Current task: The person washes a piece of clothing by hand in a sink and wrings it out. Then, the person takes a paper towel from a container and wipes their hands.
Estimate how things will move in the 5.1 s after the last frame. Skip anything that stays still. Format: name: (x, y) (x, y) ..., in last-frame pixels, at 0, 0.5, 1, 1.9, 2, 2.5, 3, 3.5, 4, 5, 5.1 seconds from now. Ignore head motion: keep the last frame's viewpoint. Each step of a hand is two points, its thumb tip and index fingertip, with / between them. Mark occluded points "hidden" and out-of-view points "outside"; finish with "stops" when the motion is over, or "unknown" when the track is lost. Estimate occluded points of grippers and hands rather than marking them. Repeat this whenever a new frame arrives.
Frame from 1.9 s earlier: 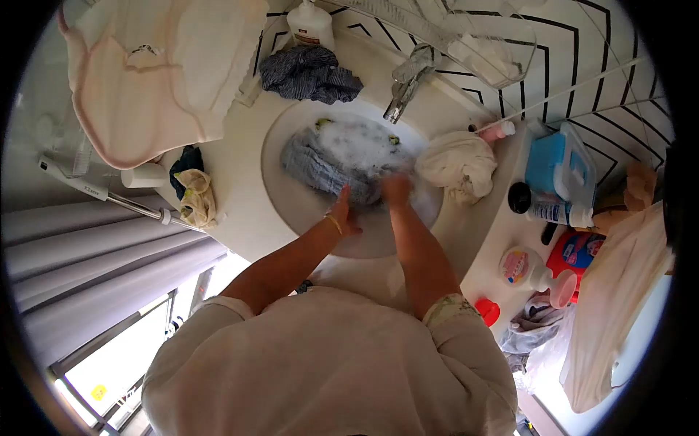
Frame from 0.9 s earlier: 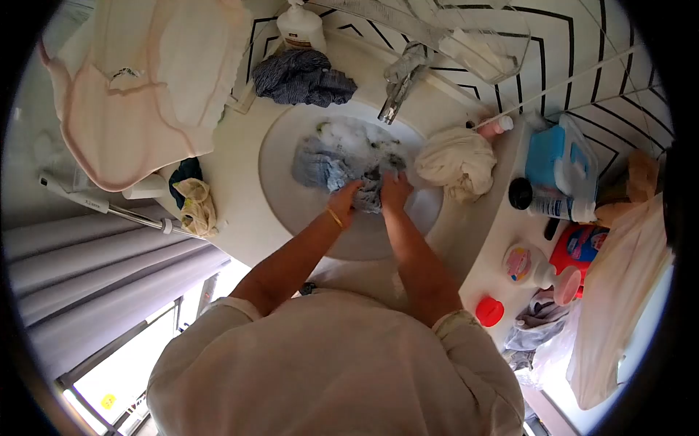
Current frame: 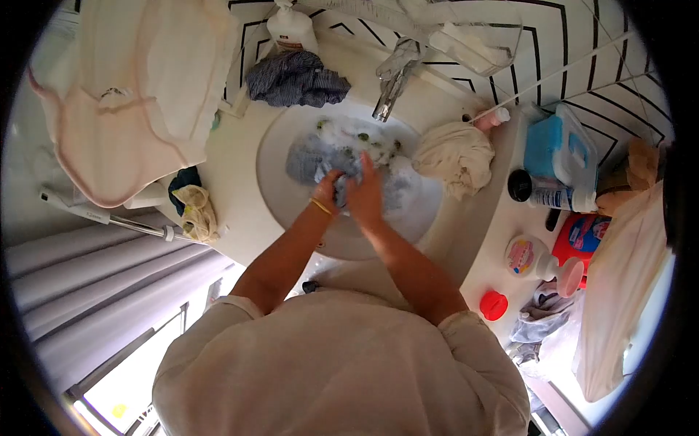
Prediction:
light blue garment: (328, 168) (334, 171) (326, 167) (331, 176) (334, 174) (344, 185) (353, 193) (335, 177) (334, 175) (341, 185) (344, 194)
left hand: (339, 169)/(350, 171) (343, 177)/(346, 186) (339, 169)/(356, 173) (334, 179)/(348, 188) (329, 175)/(348, 183) (330, 160)/(348, 159) (325, 176)/(335, 177) (326, 166)/(341, 170) (330, 171)/(346, 171) (340, 175)/(348, 175) (341, 185)/(346, 174)
right hand: (347, 178)/(359, 165) (375, 187)/(384, 180) (332, 195)/(343, 188) (362, 192)/(371, 187) (360, 181)/(363, 183) (366, 195)/(372, 185) (382, 183)/(383, 180) (348, 196)/(344, 182) (349, 174)/(358, 175) (349, 182)/(353, 180) (358, 178)/(355, 181)

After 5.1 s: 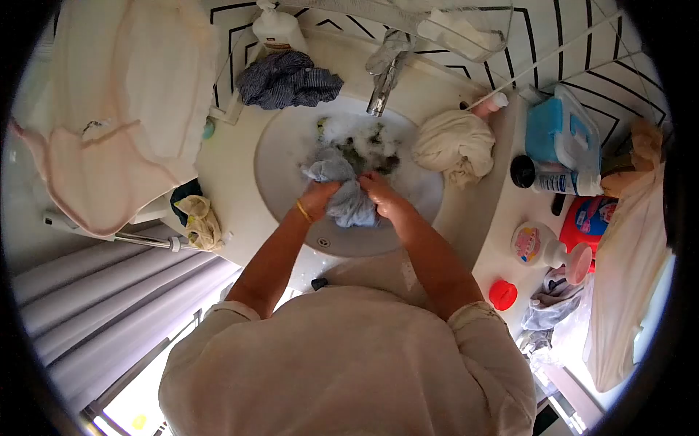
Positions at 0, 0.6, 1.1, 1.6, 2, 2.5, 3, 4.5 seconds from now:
light blue garment: (345, 192) (360, 187) (343, 182) (320, 177) (342, 173) (324, 176) (323, 181) (347, 177)
left hand: (341, 183)/(346, 171) (352, 195)/(339, 178) (321, 174)/(354, 176) (322, 166)/(336, 160) (344, 172)/(350, 173) (327, 170)/(349, 168) (329, 173)/(341, 171) (341, 175)/(348, 174)
right hand: (358, 175)/(356, 178) (383, 186)/(387, 178) (347, 196)/(356, 179) (322, 188)/(339, 174) (374, 170)/(383, 171) (328, 202)/(344, 187) (334, 195)/(345, 175) (368, 172)/(371, 173)

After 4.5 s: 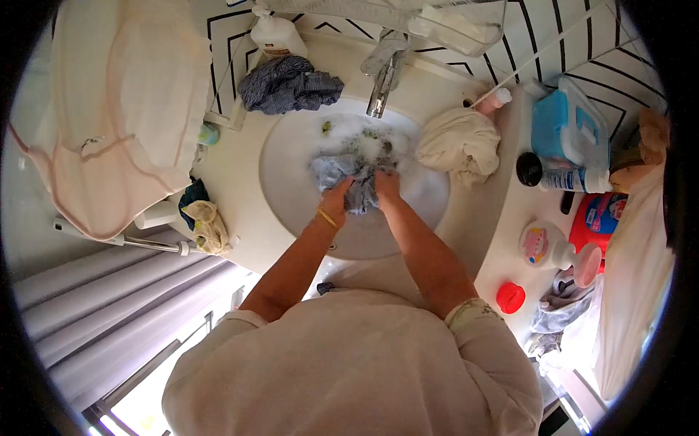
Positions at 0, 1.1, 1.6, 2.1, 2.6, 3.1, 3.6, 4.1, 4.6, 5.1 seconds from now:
light blue garment: (352, 180) (343, 186) (346, 184) (339, 188) (366, 188) (328, 198) (331, 190) (349, 190) (346, 192) (339, 203)
left hand: (345, 178)/(352, 176) (341, 180)/(356, 175) (332, 182)/(353, 183) (335, 179)/(346, 173) (335, 184)/(351, 187) (324, 171)/(347, 166) (331, 177)/(341, 173) (330, 178)/(342, 183) (334, 176)/(348, 173) (322, 190)/(331, 175)
right hand: (373, 174)/(376, 175) (351, 180)/(361, 183) (370, 184)/(372, 179) (344, 181)/(353, 172) (376, 188)/(391, 171) (330, 222)/(338, 194) (333, 203)/(342, 177) (373, 203)/(366, 180) (342, 178)/(355, 164) (350, 198)/(357, 181)

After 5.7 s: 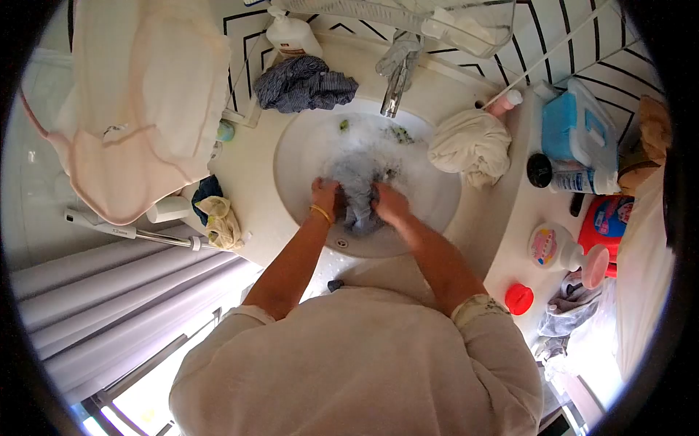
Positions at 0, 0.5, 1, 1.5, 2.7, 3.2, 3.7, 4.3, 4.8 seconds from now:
light blue garment: (356, 192) (352, 187) (369, 194) (349, 180) (366, 229) (353, 232) (346, 247) (351, 239) (324, 216)
left hand: (334, 183)/(329, 177) (339, 174)/(357, 168) (347, 177)/(354, 174) (335, 172)/(364, 177) (369, 248)/(386, 228) (359, 260)/(360, 247) (338, 263)/(352, 258) (348, 253)/(365, 239) (319, 235)/(323, 219)
right hand: (376, 195)/(378, 185) (346, 173)/(360, 171) (376, 165)/(388, 165) (361, 208)/(357, 198) (379, 205)/(368, 192) (358, 213)/(364, 196) (360, 229)/(349, 206) (356, 217)/(351, 213) (326, 193)/(330, 182)

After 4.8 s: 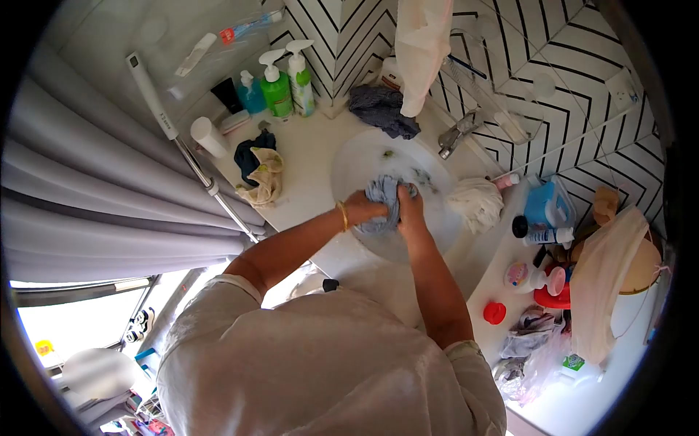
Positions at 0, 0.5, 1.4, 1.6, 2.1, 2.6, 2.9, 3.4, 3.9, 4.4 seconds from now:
light blue garment: (383, 204) (329, 131) (315, 137) stops
white paper towel roll: (210, 137) (210, 137) (210, 137) (210, 137) (210, 137) (210, 137) (210, 137) (207, 123) (264, 149) (300, 190)
left hand: (386, 212)/(384, 205) (326, 145)/(303, 122) (226, 158)/(208, 155) (237, 159)/(216, 148) (344, 199)/(351, 181) (305, 218)/(302, 202) (222, 144)/(203, 129) (211, 126)/(208, 118) (247, 171)/(235, 150) (315, 237)/(276, 191)
right hand: (398, 185)/(397, 181) (381, 210)/(381, 209) (361, 226)/(361, 220) (383, 229)/(386, 212) (395, 205)/(387, 197) (372, 225)/(376, 216) (333, 237)/(337, 219) (331, 253)/(334, 236) (302, 189)/(305, 183) (307, 192)/(315, 180)

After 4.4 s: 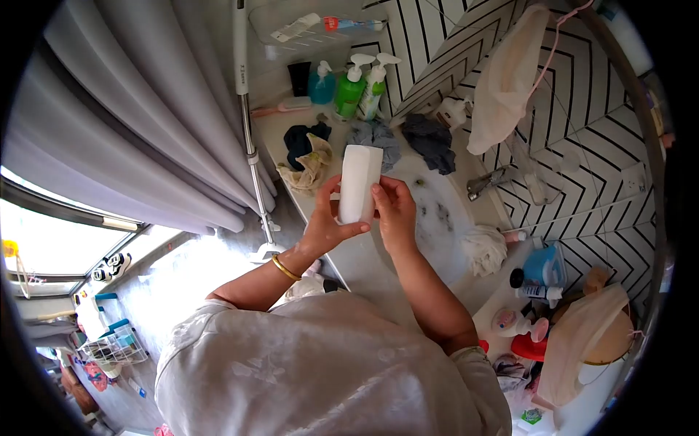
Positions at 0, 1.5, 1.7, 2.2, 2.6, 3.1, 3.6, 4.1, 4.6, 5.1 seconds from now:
white paper towel roll: (359, 185) (332, 208) (316, 211) (337, 217) (343, 220) (345, 215) (313, 192) (272, 105) (279, 110) (279, 110)
white paper towel sheet: hidden hidden (359, 214) (393, 212) (405, 212) (408, 206) (459, 206) (421, 210) (403, 211) (385, 228)
left hand: (368, 229)/(341, 178) (302, 195)/(342, 194) (303, 200)/(334, 194) (320, 201)/(351, 197) (329, 205)/(360, 199) (346, 207)/(361, 188) (313, 180)/(317, 169) (286, 109)/(259, 97) (349, 169)/(341, 133) (396, 213)/(392, 204)
right hand: (375, 187)/(379, 180) (384, 201)/(351, 205) (378, 206)/(359, 204) (436, 200)/(413, 181) (457, 196)/(433, 176) (458, 179)/(441, 165) (493, 189)/(479, 180) (453, 208)/(449, 196) (427, 209)/(424, 198) (433, 223)/(424, 212)

